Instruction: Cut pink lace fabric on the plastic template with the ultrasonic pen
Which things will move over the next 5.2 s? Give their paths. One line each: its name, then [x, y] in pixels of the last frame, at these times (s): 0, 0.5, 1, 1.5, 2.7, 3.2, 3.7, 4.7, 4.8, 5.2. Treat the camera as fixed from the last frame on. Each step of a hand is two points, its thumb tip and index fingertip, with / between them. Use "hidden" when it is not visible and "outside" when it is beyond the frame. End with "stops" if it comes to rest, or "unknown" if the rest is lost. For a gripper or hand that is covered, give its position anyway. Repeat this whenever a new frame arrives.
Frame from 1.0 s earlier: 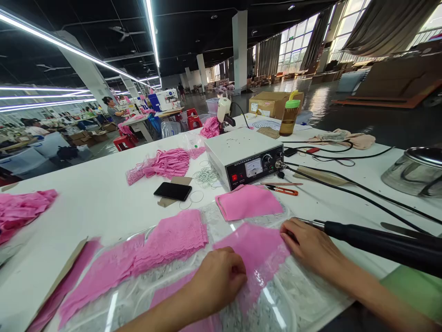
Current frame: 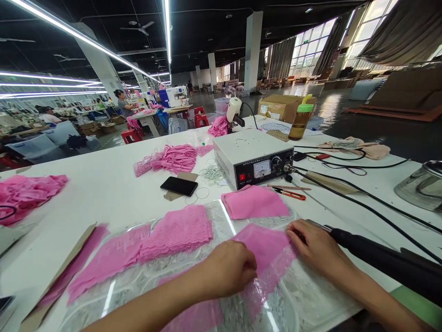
pink lace fabric piece: [266, 255] [270, 252] [256, 259] [188, 303] [187, 308] [184, 313] [176, 289] stops
pink lace fabric piece: [266, 255] [271, 254] [252, 260] [252, 260] [252, 260] [252, 260] [258, 258] [261, 258] [260, 259] [261, 263]
left hand: [247, 273]/[256, 281] [256, 254]/[263, 255] [244, 250]/[247, 256] [146, 326]/[152, 329] outside outside [216, 314]/[224, 300] [234, 271]/[237, 278] [232, 267]/[236, 273] [235, 285]/[240, 299]
right hand: [289, 230]/[290, 238] [290, 227]/[292, 237] [274, 237]/[274, 246] [242, 288]/[235, 290] unknown

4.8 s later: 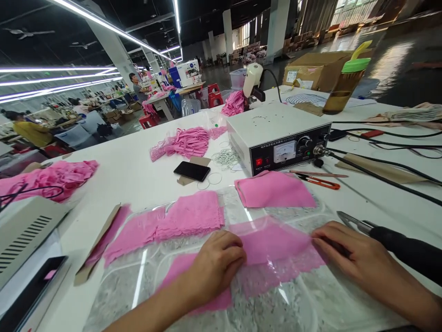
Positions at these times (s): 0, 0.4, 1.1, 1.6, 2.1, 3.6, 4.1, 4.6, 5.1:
pink lace fabric piece: [275, 252] [276, 256] [276, 254] [288, 250] [283, 243] [270, 272] stops
left hand: [243, 257]/[247, 263] [245, 275]/[250, 289] [253, 277]/[255, 276] [280, 266]/[287, 264] [300, 269]/[312, 262] [233, 295]/[242, 287] [239, 269]/[237, 274] [233, 266]/[235, 277] [233, 263]/[230, 280]
right hand: [318, 241]/[313, 241] [325, 253]/[318, 253] [335, 250]/[325, 253] [348, 267]/[336, 261] [352, 271]/[330, 256] [242, 249]/[238, 258] [244, 251]/[239, 257] [243, 247]/[238, 254] [241, 244]/[232, 248]

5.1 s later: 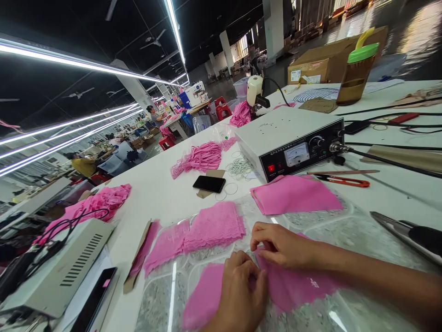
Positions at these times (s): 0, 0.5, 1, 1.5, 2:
pink lace fabric piece: [296, 280] [311, 261] [310, 252] [311, 253] [314, 261]
left hand: [258, 272]/[256, 289] [312, 281]/[331, 277] [338, 303]/[360, 274] [333, 300]/[354, 268] [319, 285]/[336, 261]
right hand: [264, 252]/[255, 256] [377, 273]/[352, 262] [400, 278]/[373, 267] [389, 273]/[375, 263] [375, 259]/[371, 268]

